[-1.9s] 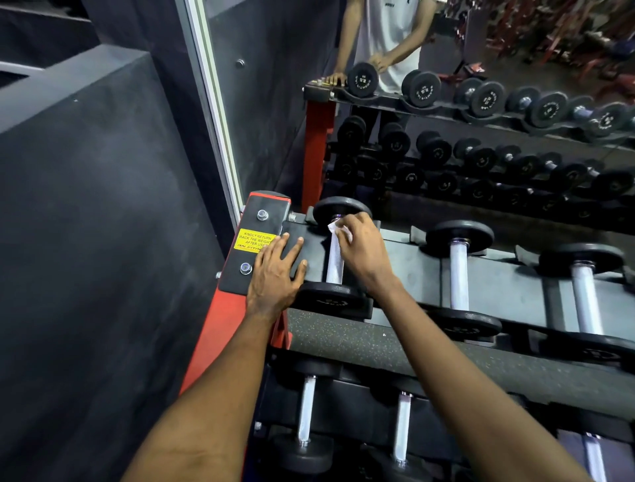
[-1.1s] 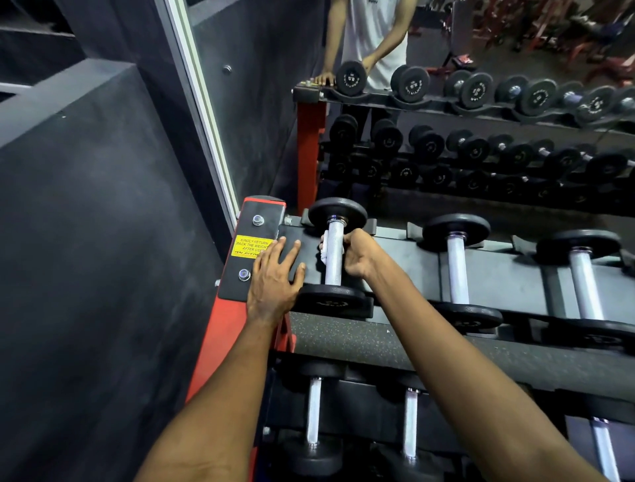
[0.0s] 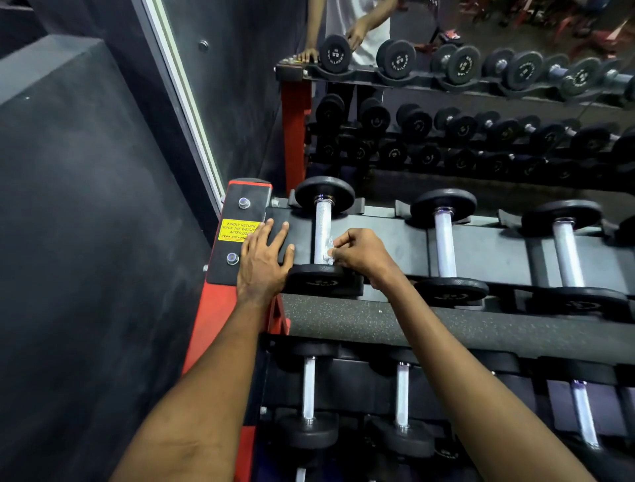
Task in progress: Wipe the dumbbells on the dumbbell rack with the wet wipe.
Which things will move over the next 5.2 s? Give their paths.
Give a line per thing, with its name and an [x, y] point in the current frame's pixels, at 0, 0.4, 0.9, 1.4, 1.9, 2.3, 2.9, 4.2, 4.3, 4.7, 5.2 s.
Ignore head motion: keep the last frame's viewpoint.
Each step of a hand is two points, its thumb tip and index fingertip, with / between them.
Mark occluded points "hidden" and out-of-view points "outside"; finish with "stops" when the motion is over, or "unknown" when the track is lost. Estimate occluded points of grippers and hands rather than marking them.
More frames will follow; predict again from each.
white wet wipe: [329, 252] [356, 252] [343, 348] [316, 406] [302, 403] [304, 412] [313, 409] [305, 396] [304, 395] [315, 406] [316, 394]
left hand: [289, 247]/[282, 224] [274, 261]/[276, 246] [298, 390]/[297, 373] [285, 431]/[270, 426] [282, 430]/[279, 416] [281, 430]/[283, 418] [284, 428]/[280, 416] [314, 433]/[278, 418] stops
right hand: [331, 254]/[336, 250] [359, 249]/[363, 245] [349, 348]/[346, 342] [320, 404]/[314, 401] [311, 403]/[306, 400] [307, 413]/[301, 412] [315, 401]/[317, 398] [306, 405]/[303, 403] [308, 398]/[303, 394] [315, 407]/[312, 401] [316, 391]/[313, 386]

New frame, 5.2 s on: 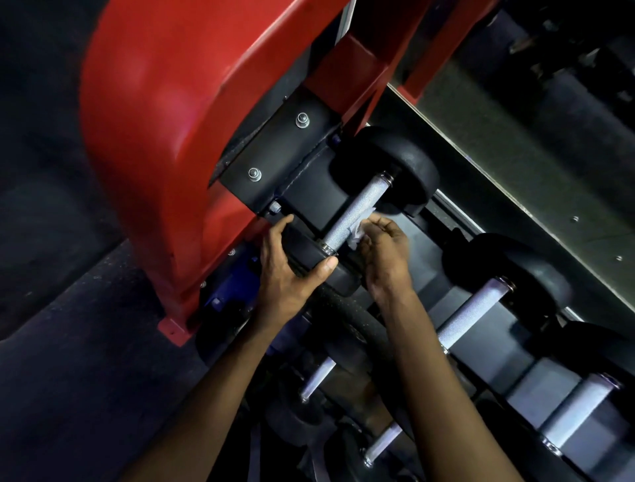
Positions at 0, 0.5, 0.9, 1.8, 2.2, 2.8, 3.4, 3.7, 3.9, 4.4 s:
white wet wipe: [358, 230] [356, 195] [356, 193] [369, 212] [335, 225] [369, 239] [452, 286] [449, 306] [441, 330] [462, 340]
left hand: [334, 258]/[295, 219] [333, 261]/[295, 219] [333, 261]/[294, 218] [333, 259]/[295, 218] [332, 258]/[294, 219] [332, 259]/[294, 220] [454, 379]/[419, 317] [479, 396]/[421, 320] [470, 390]/[418, 318] [464, 384]/[415, 321]
right hand: [362, 226]/[361, 218] [363, 224]/[358, 190] [369, 221]/[362, 181] [372, 201]/[359, 203] [358, 219]/[338, 223] [378, 238]/[383, 237] [459, 294]/[450, 282] [458, 314]/[446, 303] [448, 335]/[437, 325] [452, 347]/[461, 343]

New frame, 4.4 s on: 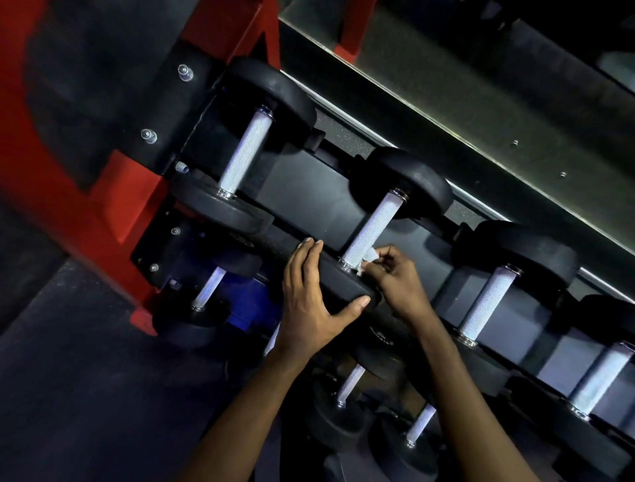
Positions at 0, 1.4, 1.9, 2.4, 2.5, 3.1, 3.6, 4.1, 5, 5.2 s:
white wet wipe: [369, 256] [345, 250] [366, 260] [368, 224] [364, 223] [370, 225] [374, 226] [388, 226] [378, 203] [382, 202]
right hand: [362, 265]/[367, 258] [359, 243]/[352, 233] [366, 259]/[362, 248] [375, 231]/[371, 222] [369, 231]/[363, 222] [374, 225]/[367, 222] [380, 232]/[381, 226] [392, 221]/[394, 218] [382, 213]/[378, 200] [389, 212]/[384, 196]

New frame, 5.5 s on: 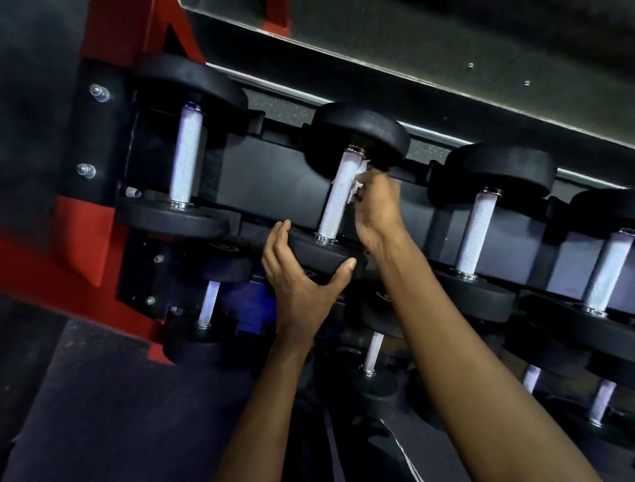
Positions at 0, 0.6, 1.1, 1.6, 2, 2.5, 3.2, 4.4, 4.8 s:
white wet wipe: [358, 181] [330, 192] [341, 225] [372, 207] [440, 221] [462, 249] [461, 261] hidden [480, 254]
left hand: [350, 259]/[290, 225] [349, 258]/[291, 227] [350, 259]/[292, 226] [350, 259]/[289, 225] [431, 296]/[411, 259] [505, 309]/[423, 259] [491, 306]/[422, 263] stops
right hand: [354, 183]/[354, 172] [353, 189]/[330, 185] [343, 225]/[341, 215] [374, 211]/[378, 202] [451, 230]/[441, 217] [468, 255]/[458, 246] [462, 265]/[457, 253] [462, 248]/[463, 255] [484, 250]/[485, 243]

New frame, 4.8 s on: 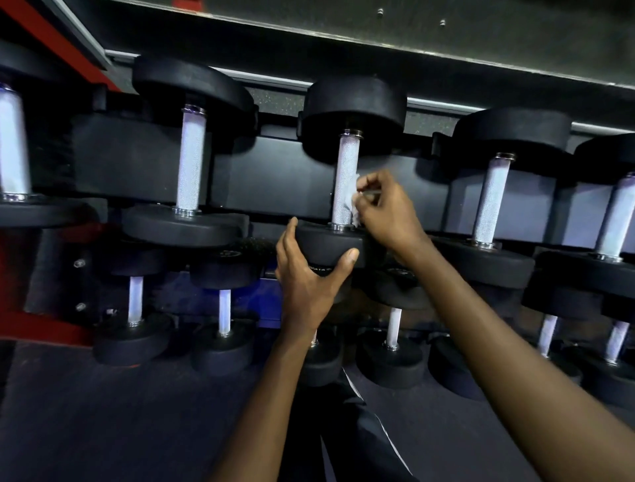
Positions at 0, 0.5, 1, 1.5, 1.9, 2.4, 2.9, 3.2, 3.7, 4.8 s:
white wet wipe: [354, 203] [358, 193] [329, 178] [339, 149] [352, 157] [335, 177] [351, 205] [353, 206] [351, 212] [485, 204]
left hand: [353, 252]/[297, 219] [354, 252]/[297, 220] [354, 249]/[296, 220] [355, 251]/[298, 219] [357, 250]/[299, 220] [355, 250]/[300, 223] [355, 251]/[299, 221] [354, 251]/[299, 221] [356, 252]/[302, 221] [477, 267]/[439, 238]
right hand: [357, 198]/[356, 191] [360, 188]/[357, 177] [341, 180]/[338, 178] [346, 165]/[340, 147] [352, 153]/[345, 154] [356, 162]/[335, 161] [354, 203]/[349, 196] [347, 210]/[356, 204] [352, 216]/[348, 203] [497, 205]/[488, 201]

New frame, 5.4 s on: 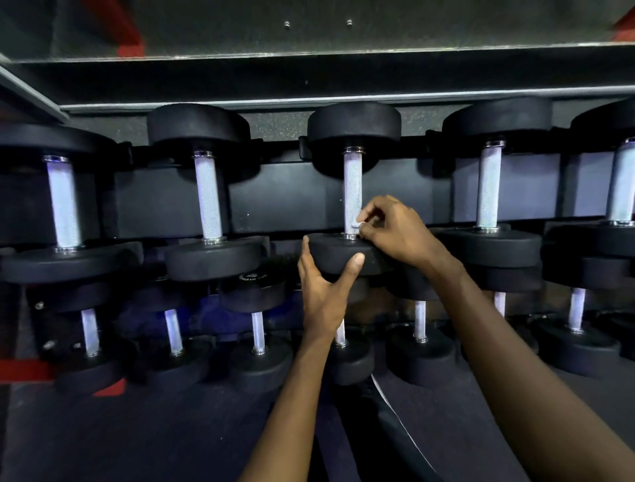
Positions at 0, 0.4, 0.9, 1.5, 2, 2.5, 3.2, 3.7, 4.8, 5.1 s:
white wet wipe: [356, 223] [351, 221] [347, 208] [341, 203] [341, 171] [351, 167] [361, 173] [363, 201] [366, 219] [390, 198]
left hand: [362, 258]/[312, 236] [363, 254]/[312, 238] [361, 258]/[311, 236] [360, 257]/[306, 237] [378, 248]/[304, 237] [376, 248]/[306, 234] [377, 251]/[310, 231] [376, 248]/[310, 234] stops
right hand: [365, 228]/[360, 223] [357, 225]/[344, 218] [356, 211]/[350, 208] [350, 211]/[350, 214] [357, 177]/[346, 167] [360, 180]/[356, 175] [366, 172]/[362, 171] [364, 198]/[364, 197] [364, 214]/[366, 215] [405, 198]/[399, 196]

